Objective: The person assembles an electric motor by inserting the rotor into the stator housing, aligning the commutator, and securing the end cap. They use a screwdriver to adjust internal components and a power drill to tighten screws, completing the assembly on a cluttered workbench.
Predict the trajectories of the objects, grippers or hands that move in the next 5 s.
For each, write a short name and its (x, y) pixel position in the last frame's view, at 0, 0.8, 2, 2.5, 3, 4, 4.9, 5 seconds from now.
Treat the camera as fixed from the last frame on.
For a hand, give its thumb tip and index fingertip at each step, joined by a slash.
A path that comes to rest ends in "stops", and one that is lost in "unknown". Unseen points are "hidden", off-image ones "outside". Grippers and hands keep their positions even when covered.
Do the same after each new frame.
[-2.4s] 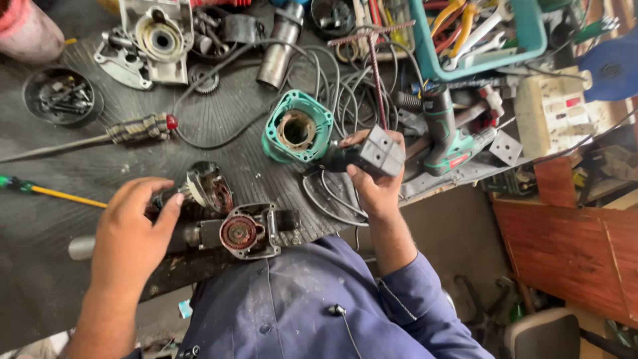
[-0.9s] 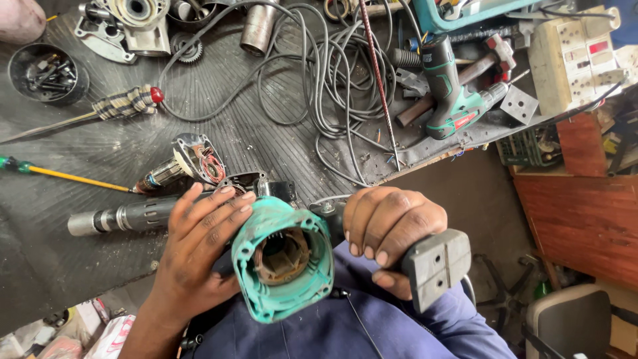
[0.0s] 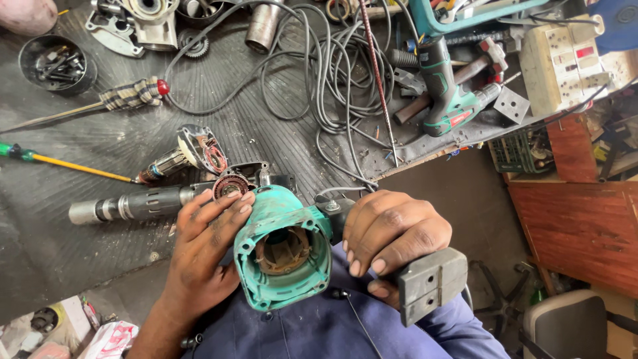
teal motor housing with black handle: (287, 251) (289, 250) (340, 146) (260, 167) (297, 157) (275, 160) (265, 161) (265, 161)
green cordless drill: (446, 95) (446, 95) (446, 95) (446, 95) (446, 95) (446, 95) (489, 168) (523, 162)
grey power cord: (339, 80) (339, 80) (339, 80) (339, 80) (313, 84) (324, 72) (312, 81) (312, 81)
left hand: (255, 246)/(248, 205) (259, 241)/(262, 203) (357, 173)/(285, 127) (304, 162)/(223, 166) (322, 161)/(263, 151) (311, 158)/(268, 143) (298, 162)/(279, 148) (297, 161)/(281, 146)
right hand: (371, 292)/(382, 268) outside/(358, 306) (396, 222)/(380, 173) (412, 72)/(419, 38) (391, 46)/(387, 57) outside (469, 189)/(484, 164) (497, 182)/(500, 154)

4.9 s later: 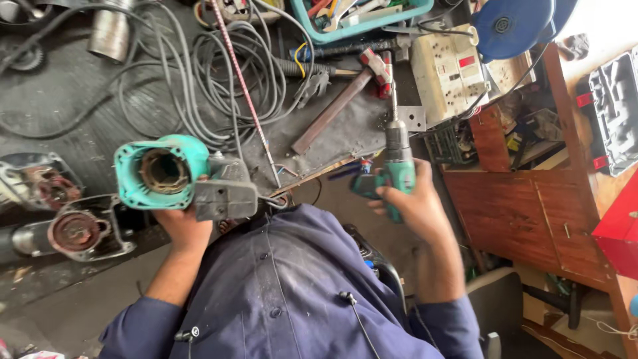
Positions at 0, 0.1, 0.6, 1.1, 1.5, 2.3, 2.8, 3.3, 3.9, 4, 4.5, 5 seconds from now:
teal motor housing with black handle: (166, 174) (165, 174) (163, 175) (159, 174) (159, 177) (158, 176) (160, 174) (164, 177) (220, 144) (214, 149) (227, 132) (227, 148)
green cordless drill: (396, 172) (412, 167) (388, 22) stops
grey power cord: (219, 90) (219, 90) (219, 90) (219, 90) (219, 90) (219, 90) (220, 99) (232, 96) (211, 64) (204, 63) (205, 60) (202, 66)
left hand: (207, 172)/(183, 158) (204, 171)/(184, 157) (207, 172)/(172, 151) (209, 172)/(136, 145) (205, 173)/(143, 147) (205, 173)/(149, 148) (208, 173)/(165, 150) (207, 177)/(151, 159) (259, 154)/(239, 134) (256, 158)/(236, 136) (266, 150)/(210, 128) (269, 164)/(226, 135)
right hand: (386, 190)/(401, 164) (402, 185)/(409, 156) (342, 127)/(344, 118) (346, 164)/(344, 160) (339, 134)/(378, 115) (317, 178)/(314, 178) (260, 188)/(249, 189) (442, 223)/(426, 205) (465, 47)/(470, 44) (453, 45)/(460, 43) (456, 50)/(462, 53) (442, 48)/(450, 49)

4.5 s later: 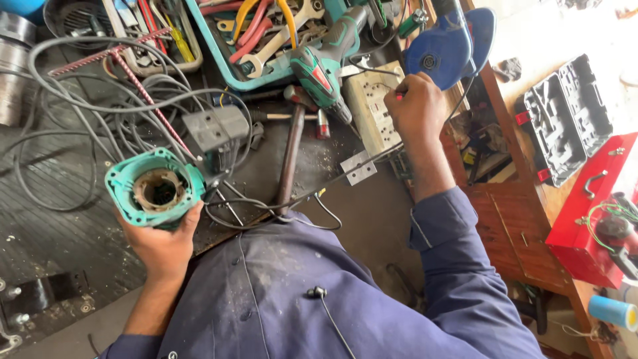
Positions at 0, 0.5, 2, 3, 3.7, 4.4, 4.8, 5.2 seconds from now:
teal motor housing with black handle: (158, 188) (158, 206) (157, 205) (156, 206) (157, 207) (159, 209) (162, 207) (165, 204)
grey power cord: (135, 112) (131, 118) (126, 122) (123, 123) (127, 125) (131, 126) (139, 129) (150, 124)
left hand: (202, 203)/(137, 186) (207, 218)/(156, 192) (207, 219)/(158, 193) (206, 219)/(156, 194) (205, 219)/(147, 193) (197, 233)/(135, 192) (199, 228)/(126, 190) (199, 225)/(141, 188)
right hand: (393, 91)/(399, 94) (380, 90)/(388, 91) (379, 92)/(382, 90) (387, 93)/(371, 85) (376, 90)/(368, 83) (376, 91)/(370, 85) (375, 90)/(368, 83) (376, 84)/(383, 76)

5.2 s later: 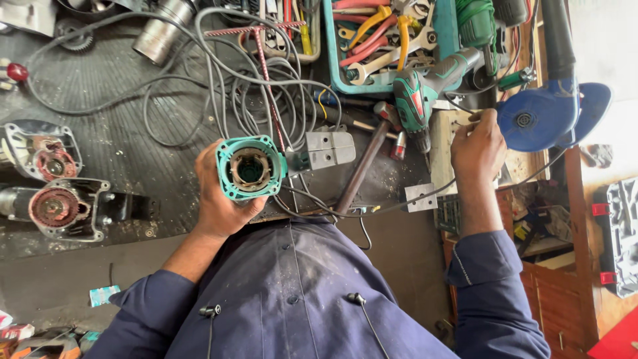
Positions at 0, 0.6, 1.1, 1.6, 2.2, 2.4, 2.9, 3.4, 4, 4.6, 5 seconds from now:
teal motor housing with black handle: (252, 168) (249, 174) (223, 168) (248, 154) (250, 147) (246, 152) (230, 171) (233, 165) (228, 167) (261, 148) (264, 165)
green-handled screwdriver with steel shaft: hidden hidden hidden hidden (158, 266) (166, 260) (192, 232) (182, 237) (192, 231) (235, 204) (256, 194)
left hand: (272, 196)/(238, 147) (176, 127)/(173, 113) unknown
right hand: (465, 125)/(475, 119) (292, 183)/(323, 144) (277, 232)/(277, 208) (303, 164)/(306, 159) (305, 130)/(308, 134) (299, 148)/(302, 148) (270, 202)/(281, 196) (280, 190)/(291, 187) (276, 197)/(285, 193) (267, 208)/(280, 192) (365, 188)/(366, 161)

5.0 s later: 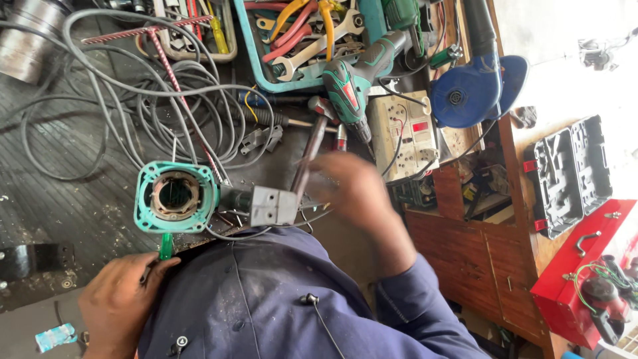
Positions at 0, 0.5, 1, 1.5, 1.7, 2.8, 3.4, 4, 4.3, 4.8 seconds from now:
teal motor housing with black handle: (179, 197) (210, 165) (210, 165) (210, 165) (210, 165) (210, 165) (210, 165) (172, 175) (84, 208) outside
green-handled screwdriver with steel shaft: (166, 242) (178, 217) (178, 217) (178, 217) (178, 217) (178, 217) (178, 217) (178, 217) (109, 234) (71, 254)
grey power cord: (159, 110) (157, 102) (155, 102) (156, 105) (155, 104) (159, 106) (160, 107) (137, 120) stops
left hand: (174, 261)/(152, 257) (172, 266)/(153, 260) (169, 265)/(154, 254) (163, 261)/(152, 253) (160, 258)/(152, 251) (155, 266)/(146, 252) (153, 268)/(146, 254) (136, 295)/(130, 284) (31, 324)/(18, 321) outside
right hand: (311, 190)/(309, 162) (408, 119)/(411, 116) (404, 121)/(405, 115) (407, 119)/(403, 115) (407, 115)/(404, 111) (395, 109)/(396, 106) (377, 131)/(380, 126) (301, 169)/(309, 154) (283, 201)/(285, 190) (227, 270)/(266, 227)

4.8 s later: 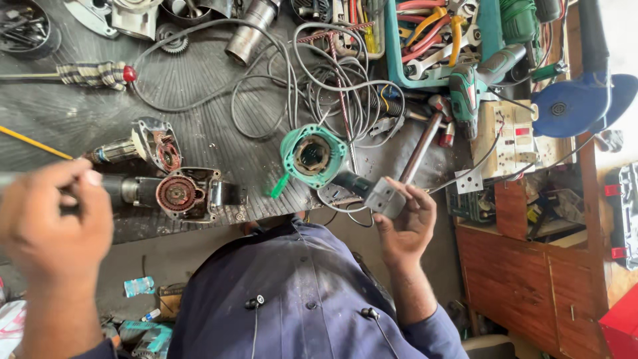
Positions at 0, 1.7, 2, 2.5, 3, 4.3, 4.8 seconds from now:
teal motor housing with black handle: (315, 158) (322, 186) stops
green-handled screwdriver with steel shaft: (281, 184) (294, 224) stops
green-handled screwdriver with yellow shaft: (32, 142) (135, 158) (282, 253) (298, 249) (316, 247) (324, 256) (331, 255)
left hand: (82, 180)/(77, 177) (169, 262)/(147, 233) (273, 296)/(267, 276) (299, 287)/(303, 304) (321, 288)/(335, 304) (323, 319)/(344, 319) (331, 314)/(352, 319)
right hand: (375, 219)/(409, 190) (359, 245)/(378, 221) (360, 245)/(377, 219) (356, 243)/(373, 218) stops

